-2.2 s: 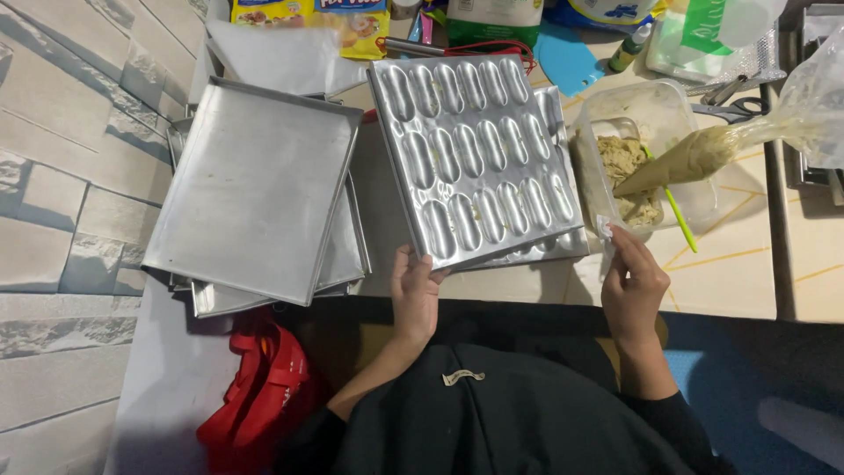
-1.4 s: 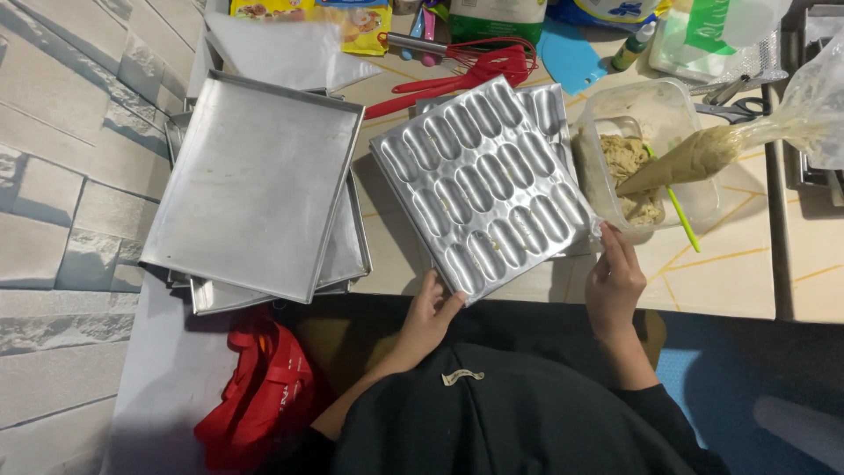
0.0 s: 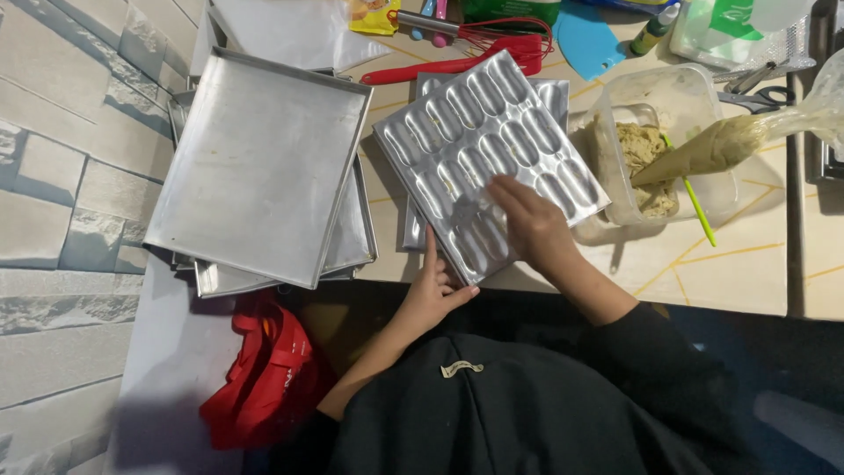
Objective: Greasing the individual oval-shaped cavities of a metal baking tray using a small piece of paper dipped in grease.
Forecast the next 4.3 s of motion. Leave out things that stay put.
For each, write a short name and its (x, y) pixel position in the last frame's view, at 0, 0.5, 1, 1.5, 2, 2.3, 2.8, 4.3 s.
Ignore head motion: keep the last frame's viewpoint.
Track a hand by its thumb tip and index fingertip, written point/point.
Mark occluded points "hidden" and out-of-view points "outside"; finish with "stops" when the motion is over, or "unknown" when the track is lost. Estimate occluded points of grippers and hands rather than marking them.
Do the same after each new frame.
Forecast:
small piece of greasing paper: (489, 198) (473, 255) (479, 218) (495, 238) (481, 240) (499, 216) (461, 253) hidden
right hand: (508, 204)/(487, 191) (489, 268)/(472, 253) (498, 233)/(479, 221) (504, 252)/(494, 239) (488, 240)/(478, 237) (509, 216)/(498, 215) (472, 260)/(469, 253) (480, 255)/(472, 254)

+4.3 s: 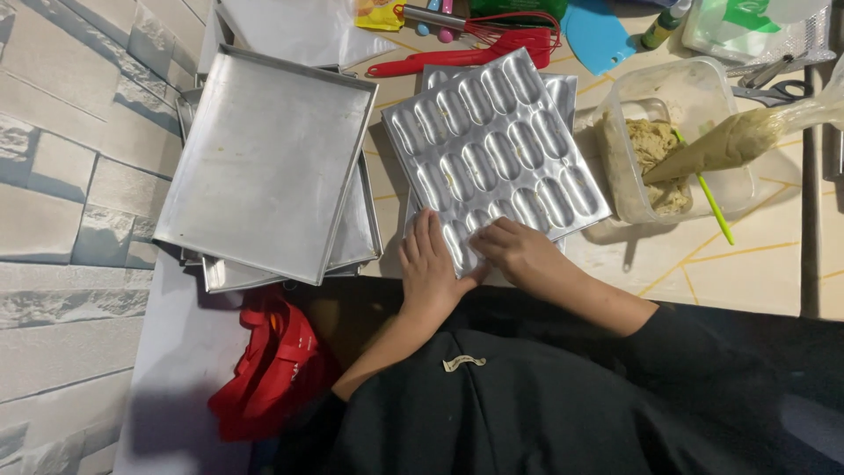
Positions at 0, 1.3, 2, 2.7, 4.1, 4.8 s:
small piece of greasing paper: hidden (541, 237) (555, 202) (549, 233) (457, 208) (477, 196)
left hand: (480, 279)/(434, 215) (496, 275)/(439, 219) (496, 273)/(437, 219) (495, 274)/(438, 219) (488, 279)/(441, 224) (493, 273)/(443, 218)
right hand: (484, 253)/(477, 251) (560, 241)/(545, 240) (572, 206)/(559, 202) (561, 239)/(548, 237) (477, 215)/(460, 213) (493, 206)/(482, 200)

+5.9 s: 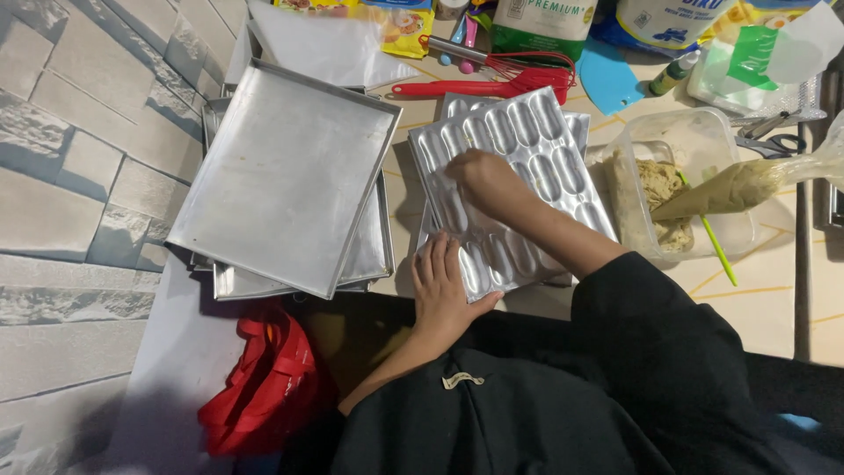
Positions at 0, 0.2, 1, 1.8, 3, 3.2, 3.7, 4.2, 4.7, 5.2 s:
small piece of greasing paper: (448, 172) (449, 124) (485, 140) (515, 125) (529, 113) (529, 148) (545, 97) (562, 145) (571, 197) (538, 179)
right hand: (459, 174)/(448, 177) (461, 123)/(449, 126) (501, 132)/(486, 131) (528, 118)/(513, 120) (538, 113)/(530, 112) (536, 152)/(528, 150) (554, 93)/(546, 92) (573, 154)/(567, 149) (589, 195)/(573, 191) (545, 180)/(540, 169)

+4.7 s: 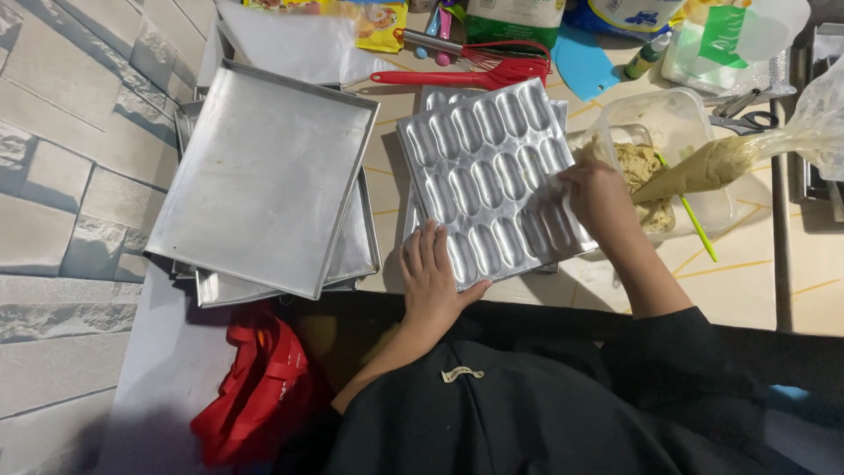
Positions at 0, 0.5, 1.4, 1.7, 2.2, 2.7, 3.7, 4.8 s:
small piece of greasing paper: (555, 186) (521, 170) (530, 198) (504, 161) (511, 204) (464, 193) (456, 223) (471, 183)
right hand: (572, 183)/(557, 180) (529, 170)/(523, 159) (542, 204)/(531, 201) (514, 161)/(506, 164) (524, 203)/(510, 199) (481, 199)/(464, 199) (474, 226)/(459, 228) (490, 183)/(477, 179)

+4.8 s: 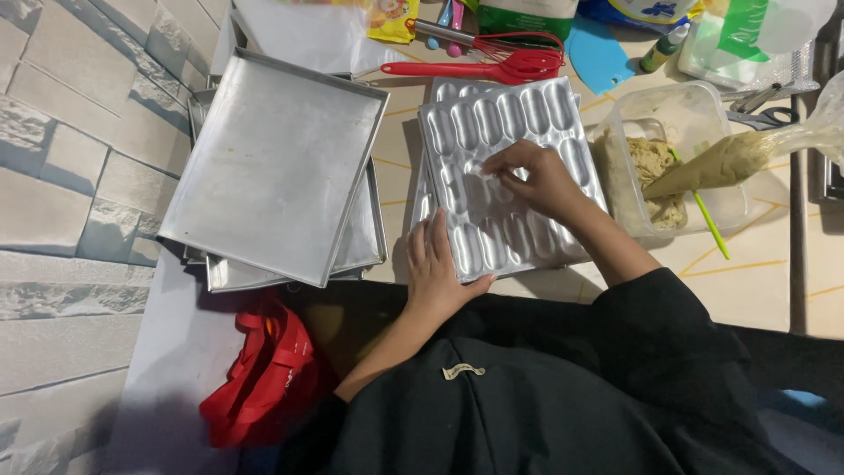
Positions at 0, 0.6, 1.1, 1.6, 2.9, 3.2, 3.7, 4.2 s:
small piece of greasing paper: (479, 175) (477, 226) (494, 153) (491, 153) (497, 153) (461, 157) (438, 179) (462, 229)
right hand: (499, 176)/(485, 172) (495, 230)/(482, 224) (501, 150)/(500, 142) (505, 148)/(491, 145) (508, 156)/(499, 147) (473, 161)/(462, 156) (451, 183)/(436, 183) (484, 240)/(469, 232)

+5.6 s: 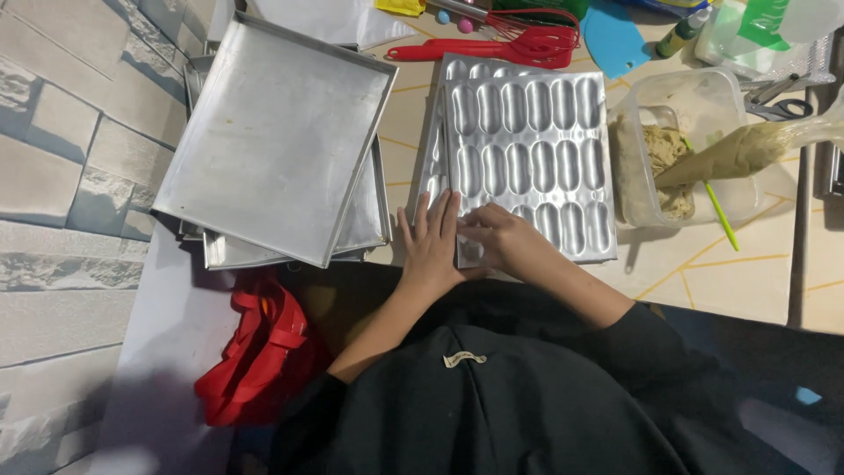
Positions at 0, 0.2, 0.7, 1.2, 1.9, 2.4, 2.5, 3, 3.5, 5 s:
small piece of greasing paper: (462, 227) (461, 250) (519, 254) (599, 243) (541, 161) (522, 184) (523, 195) (511, 154) (489, 195) (591, 169)
left hand: (475, 274)/(458, 191) (450, 263)/(456, 189) (486, 270)/(455, 190) stops
right hand: (468, 253)/(459, 234) (467, 269)/(461, 259) (533, 265)/(519, 256) (614, 260)/(603, 250) (556, 157)/(540, 143) (539, 189)/(524, 191) (541, 200)/(525, 200) (528, 157)/(512, 150) (502, 200)/(490, 196) (605, 173)/(588, 166)

